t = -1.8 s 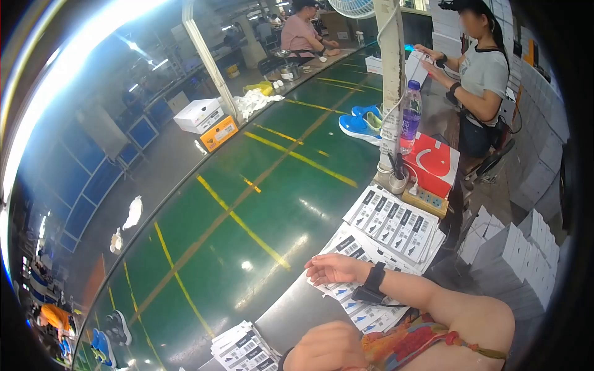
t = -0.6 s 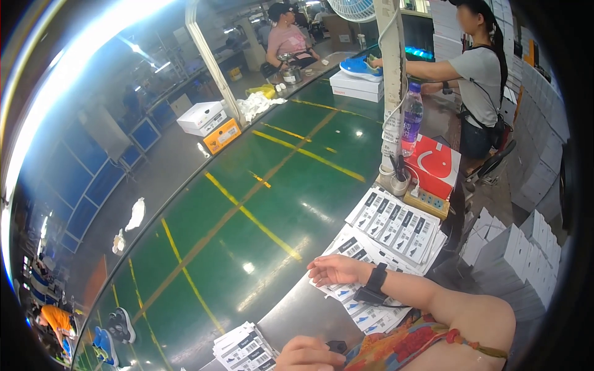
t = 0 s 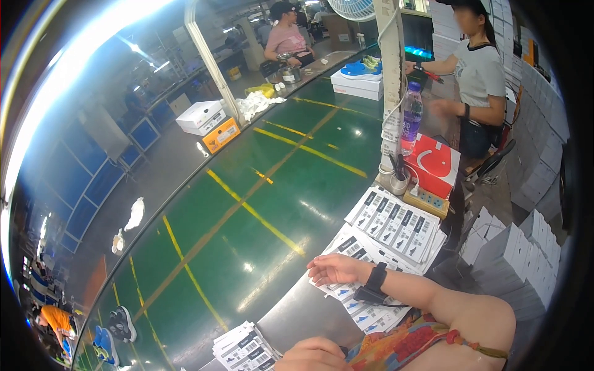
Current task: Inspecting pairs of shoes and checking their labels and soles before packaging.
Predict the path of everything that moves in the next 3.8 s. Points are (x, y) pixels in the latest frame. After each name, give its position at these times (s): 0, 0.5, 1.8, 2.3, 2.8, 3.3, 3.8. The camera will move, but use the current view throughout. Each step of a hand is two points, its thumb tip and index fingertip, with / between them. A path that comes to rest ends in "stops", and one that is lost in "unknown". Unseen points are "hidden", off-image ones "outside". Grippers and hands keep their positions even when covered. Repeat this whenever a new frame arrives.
left hand: outside outside outside/(362, 363) (365, 370)/(360, 359) (365, 366)/(361, 362) (369, 369)/(364, 364) outside

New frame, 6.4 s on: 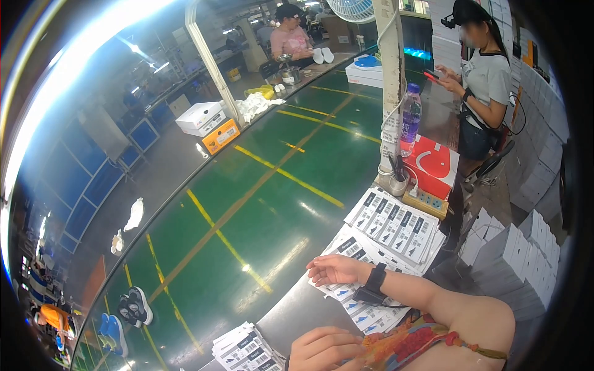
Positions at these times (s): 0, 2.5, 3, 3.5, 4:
left hand: outside/(359, 359) outside outside outside outside

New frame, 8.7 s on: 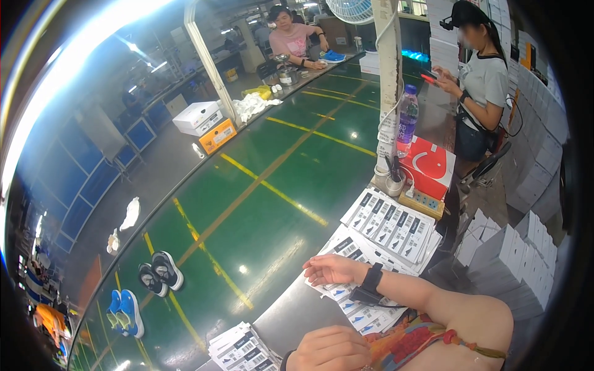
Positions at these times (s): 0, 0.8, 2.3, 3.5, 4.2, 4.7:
pair of black sneakers with white soles: (161, 274) (161, 274) (156, 279) (328, 343) (337, 336) (342, 335)
left hand: (373, 365)/(368, 359) (373, 370)/(368, 362) (175, 283)/(161, 285) (328, 351)/(315, 347) (318, 335)/(314, 340) (356, 358)/(338, 344)

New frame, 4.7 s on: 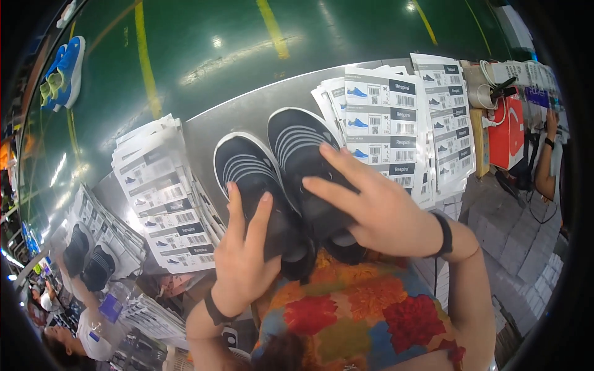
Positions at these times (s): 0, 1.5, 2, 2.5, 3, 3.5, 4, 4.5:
pair of black sneakers with white soles: (290, 190) outside outside stops
pair of black sneakers with white soles: (88, 260) (88, 260) (88, 260) (88, 260) (88, 260) (88, 260) (87, 264) (35, 247)
barcode shoe label: (454, 165) (454, 165) (454, 165) (458, 165) (445, 84) outside outside outside
left hand: (272, 239)/(262, 196) (179, 25)/(178, 9) (445, 146)/(457, 119) (442, 167)/(455, 130) (483, 144)/(464, 121) (58, 241)/(41, 242) (62, 262)/(69, 261) (46, 284)/(39, 282)
right hand: (349, 210)/(318, 182) (337, 10)/outside (468, 163)/(472, 158) (461, 154)/(465, 141) (514, 224)/(511, 217) outside outside (395, 76)/(399, 12)

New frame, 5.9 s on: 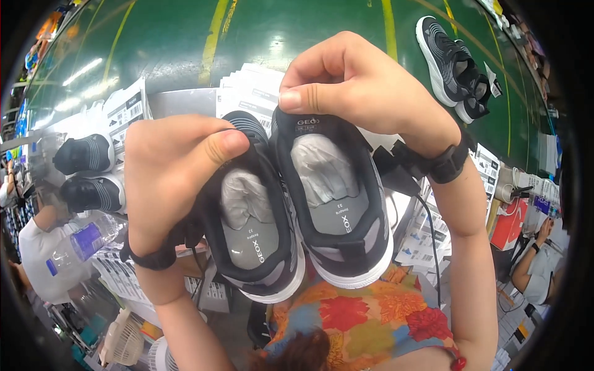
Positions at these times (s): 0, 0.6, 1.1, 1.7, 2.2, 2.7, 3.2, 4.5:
pair of black sneakers with white soles: (295, 204) (285, 184) (331, 223) (296, 183) (227, 134) (337, 148) stops
bunch of white label sheets: (483, 185) (483, 185) (483, 185) (483, 185) (483, 185) (483, 185) (485, 163) (482, 158)
left hand: (240, 139)/(232, 138) (247, 228)/(258, 201) (258, 268)/(267, 206) (218, 214)/(193, 163) (156, 178)/(146, 141) (462, 219)/(486, 205) (480, 166)/(467, 166) (482, 150)/(474, 157)
right hand: (279, 105)/(289, 109) (331, 230)/(325, 218) (419, 223)/(397, 197) (353, 209)/(345, 143) (293, 235)/(314, 163) (458, 234)/(468, 229) (466, 240)/(478, 232) (455, 208)/(459, 205)

